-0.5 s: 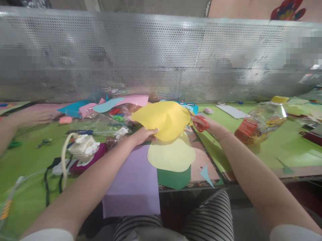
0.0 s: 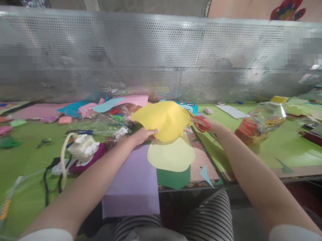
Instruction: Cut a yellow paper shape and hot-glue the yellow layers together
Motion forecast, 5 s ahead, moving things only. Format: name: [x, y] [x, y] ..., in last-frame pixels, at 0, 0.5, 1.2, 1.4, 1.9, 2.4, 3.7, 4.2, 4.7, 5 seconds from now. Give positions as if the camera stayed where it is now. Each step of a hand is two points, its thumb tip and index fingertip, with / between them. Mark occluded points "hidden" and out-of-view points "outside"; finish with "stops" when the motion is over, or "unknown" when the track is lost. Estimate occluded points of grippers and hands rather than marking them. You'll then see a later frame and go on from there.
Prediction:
bright yellow paper shape: [163, 120] [163, 120] [165, 121] [168, 122] [168, 122] [166, 121] [161, 116] [156, 106] stops
red-handled scissors: [198, 121] [199, 122] [200, 115] [203, 112] [198, 116] [198, 117] [194, 121] stops
left hand: [160, 132]/[159, 128] [160, 132]/[159, 129] [161, 133]/[161, 130] [161, 134]/[162, 131] [162, 134]/[162, 131] [161, 133]/[161, 131] [155, 127]/[155, 124] [152, 120]/[151, 117] stops
right hand: [190, 120]/[198, 126] [190, 121]/[200, 126] [193, 112]/[195, 114] [196, 110]/[197, 109] [191, 116]/[191, 115] [192, 115]/[195, 119] [188, 123]/[190, 122] [186, 121]/[191, 125] stops

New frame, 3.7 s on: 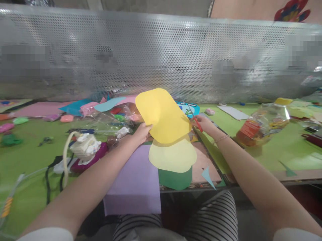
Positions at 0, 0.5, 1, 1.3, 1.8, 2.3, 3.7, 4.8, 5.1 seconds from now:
bright yellow paper shape: [163, 116] [159, 106] [158, 105] stops
left hand: [157, 126]/[157, 124] [153, 120]/[152, 117] [152, 120]/[152, 116] stops
right hand: [190, 124]/[192, 122] [188, 122]/[193, 125] [188, 121]/[193, 126] [189, 119]/[193, 127] [189, 119]/[193, 128] [188, 119]/[193, 127] [189, 119]/[193, 128] [187, 120]/[193, 126] [190, 117]/[194, 123]

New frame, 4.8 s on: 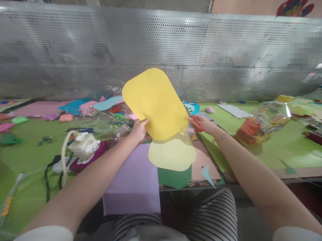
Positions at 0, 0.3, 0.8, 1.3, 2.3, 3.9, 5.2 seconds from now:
bright yellow paper shape: [155, 104] [155, 103] [157, 105] [163, 116] [172, 136] [169, 126] [169, 126]
red-handled scissors: [195, 122] [196, 118] [196, 116] [199, 113] [204, 112] [201, 119] [202, 119]
left hand: [150, 119]/[150, 114] [149, 118]/[149, 114] [151, 119]/[152, 116] [148, 118]/[148, 113] [137, 110]/[156, 115] [143, 121]/[143, 119] [142, 121]/[142, 119]
right hand: [186, 118]/[193, 125] [189, 115]/[193, 121] [188, 118]/[191, 114] [194, 118]/[194, 111] [198, 115]/[198, 110] [194, 119]/[195, 119] [194, 117]/[200, 122]

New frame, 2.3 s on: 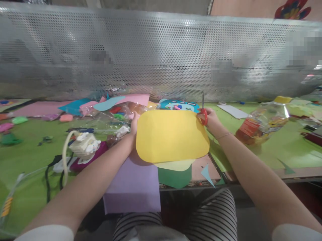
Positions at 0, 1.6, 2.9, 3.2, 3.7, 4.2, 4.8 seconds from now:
bright yellow paper shape: [172, 136] [169, 127] stops
red-handled scissors: [203, 112] [201, 119] stops
left hand: [138, 110]/[156, 115] [143, 122]/[143, 120] stops
right hand: [198, 116]/[198, 111] [194, 119]/[194, 120] [194, 117]/[199, 122] stops

